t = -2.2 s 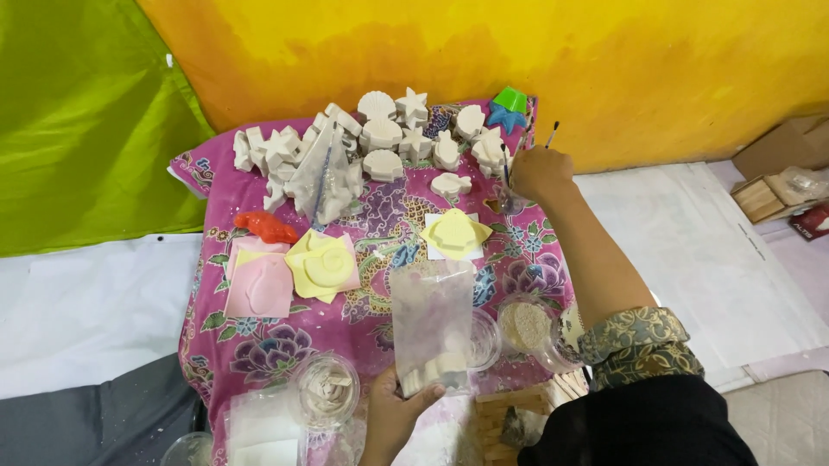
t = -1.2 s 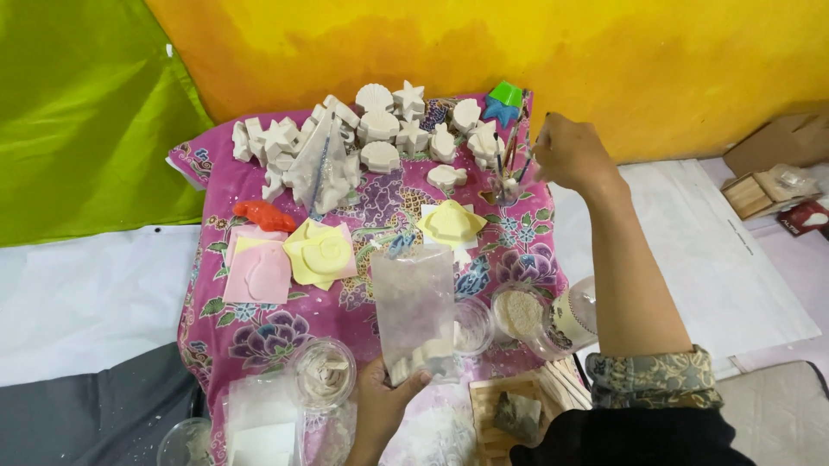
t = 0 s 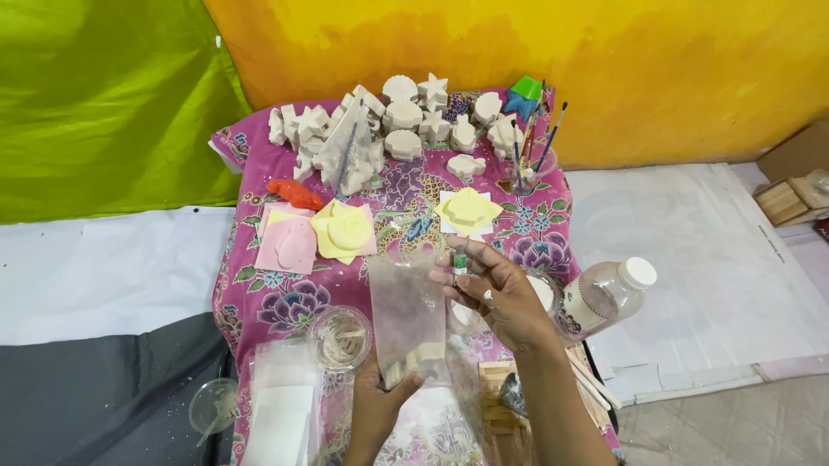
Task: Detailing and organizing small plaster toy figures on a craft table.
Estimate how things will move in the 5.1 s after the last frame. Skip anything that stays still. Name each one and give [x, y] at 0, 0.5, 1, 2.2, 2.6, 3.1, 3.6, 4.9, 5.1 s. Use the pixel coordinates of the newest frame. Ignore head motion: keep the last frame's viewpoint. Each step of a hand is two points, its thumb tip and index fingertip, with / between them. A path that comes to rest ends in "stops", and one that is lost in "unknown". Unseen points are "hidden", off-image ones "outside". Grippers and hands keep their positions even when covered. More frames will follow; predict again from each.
clear plastic bag of plaster figures: [409, 320] [409, 330] [418, 338] [438, 332] [437, 332] [437, 328] [440, 322] [434, 334] [434, 334]
small green paint tube: [460, 263] [449, 280] [449, 264] [419, 323] [411, 321] [406, 355] [401, 348] [398, 344] [397, 343]
left hand: [423, 374]/[413, 355] [420, 386]/[410, 369] [423, 397]/[412, 375] [440, 384]/[432, 364] [442, 385]/[437, 351] [438, 380]/[434, 356] [417, 353]/[412, 356] [400, 352]/[414, 353] [401, 349]/[412, 322]
right hand: [457, 277]/[451, 240] [458, 281]/[442, 245] [459, 259]/[446, 245] [412, 294]/[411, 305] [408, 311]/[403, 306] [411, 294]/[432, 301] [452, 276]/[464, 269] [436, 300]/[455, 305] [431, 293]/[454, 292]

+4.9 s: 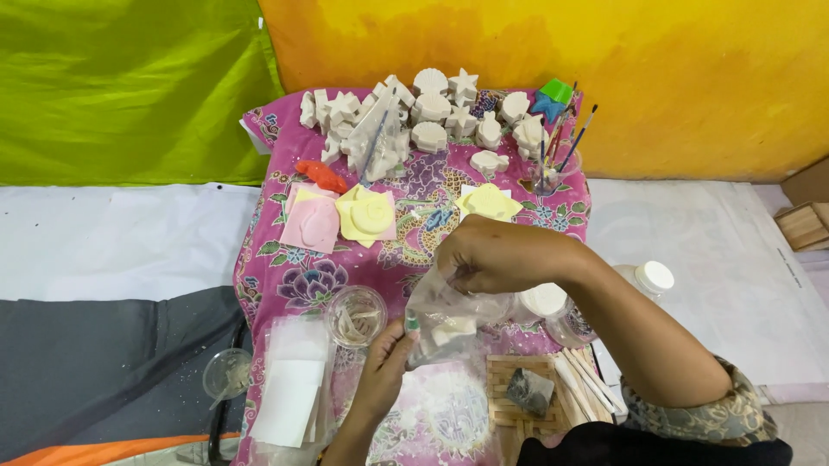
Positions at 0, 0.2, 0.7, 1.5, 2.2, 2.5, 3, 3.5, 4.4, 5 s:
clear plastic bag of plaster figures: [451, 317] [452, 316] [446, 307] [448, 285] [456, 292] [454, 292] [455, 290] [478, 296] [481, 303] [487, 305]
small green paint tube: [412, 326] [412, 324] [405, 329] [414, 327] [425, 327] [424, 326] [425, 324] [442, 327] [443, 340] [448, 342]
blue paintbrush: [576, 142] [576, 142] [576, 142] [576, 142] [576, 142] [576, 142] [586, 130] [632, 172] [521, 279] [515, 303]
left hand: [414, 334]/[427, 337] [416, 329]/[429, 305] [421, 330]/[424, 342] [449, 341]/[439, 334] [460, 346]/[448, 330] [459, 344]/[448, 329] [460, 342]/[451, 327] [477, 351]/[463, 332] [478, 368]/[467, 337] [481, 370]/[470, 340]
right hand: [457, 283]/[476, 288] [453, 275]/[478, 274] [458, 254]/[475, 249] [446, 245]/[458, 247] [599, 87]/[597, 100] [597, 105]/[614, 77] [593, 110]/[596, 117] [674, 142]/[678, 129] [545, 246]/[541, 239] [531, 272]/[530, 271]

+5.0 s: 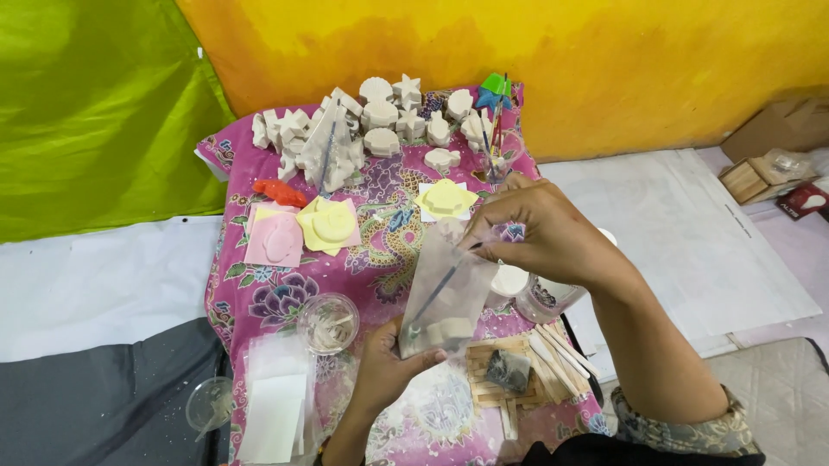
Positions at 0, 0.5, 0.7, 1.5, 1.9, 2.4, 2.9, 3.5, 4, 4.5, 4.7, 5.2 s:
clear plastic bag of plaster figures: [446, 293] [454, 299] [450, 300] [449, 298] [449, 305] [438, 303] [430, 300] [424, 297] [409, 290] [419, 308] [410, 319] [416, 329]
small green paint tube: [413, 333] [416, 336] [416, 337] [420, 344] [419, 351] [413, 349] hidden hidden hidden [400, 350] [399, 363] hidden
blue paintbrush: [444, 278] [439, 291] [441, 292] [438, 293] [442, 304] [436, 306] [433, 306] [429, 295] [420, 282] [425, 307] [415, 319] [415, 340]
left hand: [446, 354]/[434, 328] [430, 342]/[441, 335] [423, 341]/[438, 342] [445, 361]/[442, 329] [446, 362]/[442, 332] [434, 358]/[428, 322] [415, 341]/[424, 334] [395, 329]/[393, 362] [386, 324]/[397, 350] [388, 313]/[386, 300] [387, 294]/[382, 318] [390, 302]/[401, 313]
right hand: [465, 250]/[462, 250] [467, 251]/[465, 236] [475, 249]/[477, 235] [462, 258]/[471, 244] [478, 272]/[469, 268] [464, 273]/[475, 263] [454, 258]/[464, 256] [443, 232]/[450, 238] [413, 351]/[411, 313] [419, 365]/[418, 346] [418, 373]/[415, 351] [426, 340]/[426, 343]

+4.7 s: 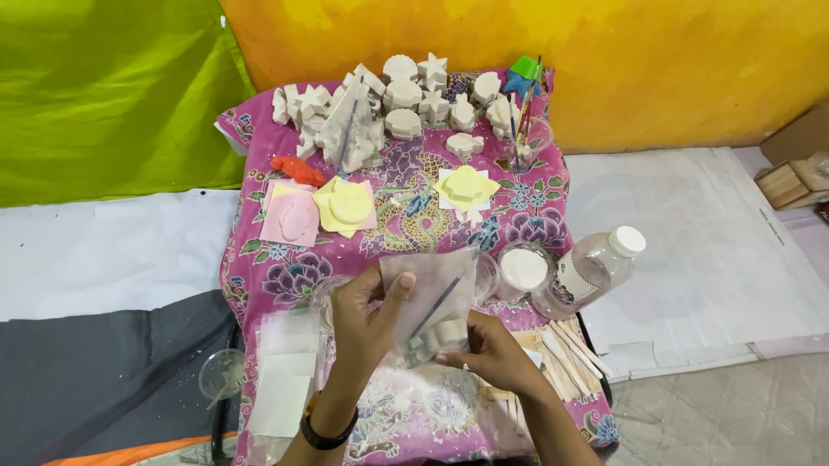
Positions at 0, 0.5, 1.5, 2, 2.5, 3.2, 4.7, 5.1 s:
clear plastic bag of plaster figures: [430, 306] [436, 315] [433, 323] [441, 312] [442, 297] [440, 290] [426, 213] [380, 142]
blue paintbrush: [437, 306] [436, 327] [433, 332] [443, 302] [445, 293] [447, 275] [428, 197] [383, 128]
left hand: [410, 279]/[403, 303] [413, 287]/[422, 299] [406, 271]/[397, 267] [429, 306]/[431, 285] [398, 260]/[431, 269] [450, 296]/[430, 307] [391, 225]/[392, 228] [353, 147]/[356, 147]
right hand: [434, 359]/[432, 337] [446, 328]/[445, 331] [468, 300]/[464, 305] [469, 279]/[469, 292] [477, 254]/[478, 272] [470, 241]/[470, 260] [436, 186]/[446, 194] [401, 117]/[403, 117]

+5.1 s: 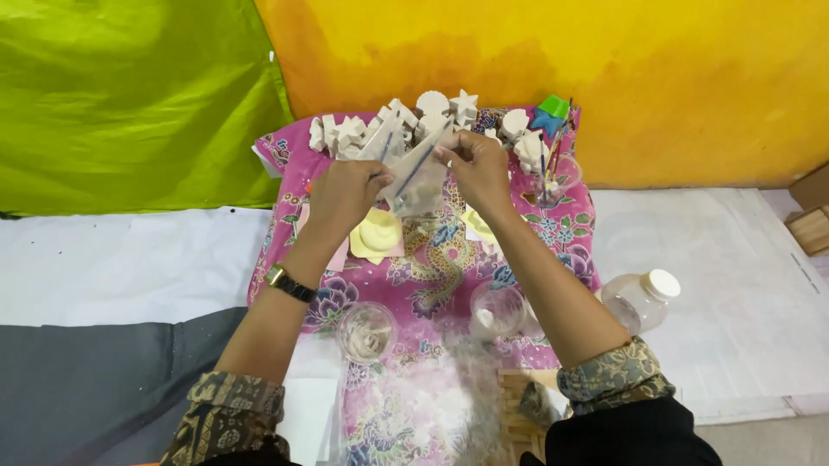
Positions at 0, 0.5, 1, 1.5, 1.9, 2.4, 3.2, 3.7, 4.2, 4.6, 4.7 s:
clear plastic bag of plaster figures: [416, 176] [394, 162] [392, 167] [394, 166] [403, 169] [410, 169] [398, 168] [399, 168] [410, 176] [405, 172] [405, 171]
blue paintbrush: [420, 163] [395, 152] [394, 159] [399, 158] [409, 162] [420, 152] [396, 163] [397, 164] hidden hidden hidden
left hand: [390, 180]/[392, 180] [370, 171]/[372, 169] [367, 173]/[367, 173] [366, 176]/[364, 177] [376, 161]/[375, 151] [395, 190]/[406, 172] [376, 160]/[374, 163] [373, 162]/[375, 163] [418, 160]/[404, 148] [409, 144]/[394, 151] [403, 144]/[392, 148]
right hand: [438, 153]/[439, 153] [414, 146]/[413, 144] [416, 142]/[413, 134] [459, 142]/[460, 113] [595, 209]/[595, 174] [738, 411]/[742, 390] [752, 452]/[750, 434] [740, 448]/[741, 428] [733, 445]/[732, 428] [720, 439]/[721, 421] [714, 434]/[715, 416]

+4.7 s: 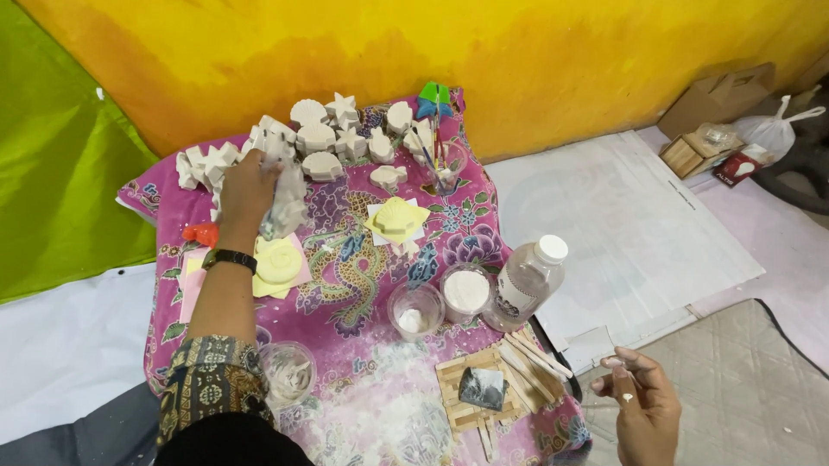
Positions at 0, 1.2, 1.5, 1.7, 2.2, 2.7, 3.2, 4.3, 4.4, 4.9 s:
left hand: [279, 162]/[268, 169] [258, 196]/[253, 196] [262, 195]/[254, 196] [267, 206]/[253, 200] [257, 209]/[256, 205] [235, 202]/[236, 192] [253, 407]/[233, 430] outside/[436, 434] outside/[458, 434] outside/[459, 435]
right hand: [619, 369]/[617, 352] [606, 373]/[602, 357] [604, 372]/[601, 354] [603, 373]/[600, 357] [603, 376]/[598, 358] [600, 373]/[598, 358] [555, 378]/[553, 374] [539, 408]/[548, 360] [538, 409]/[544, 362] [545, 409]/[536, 370]

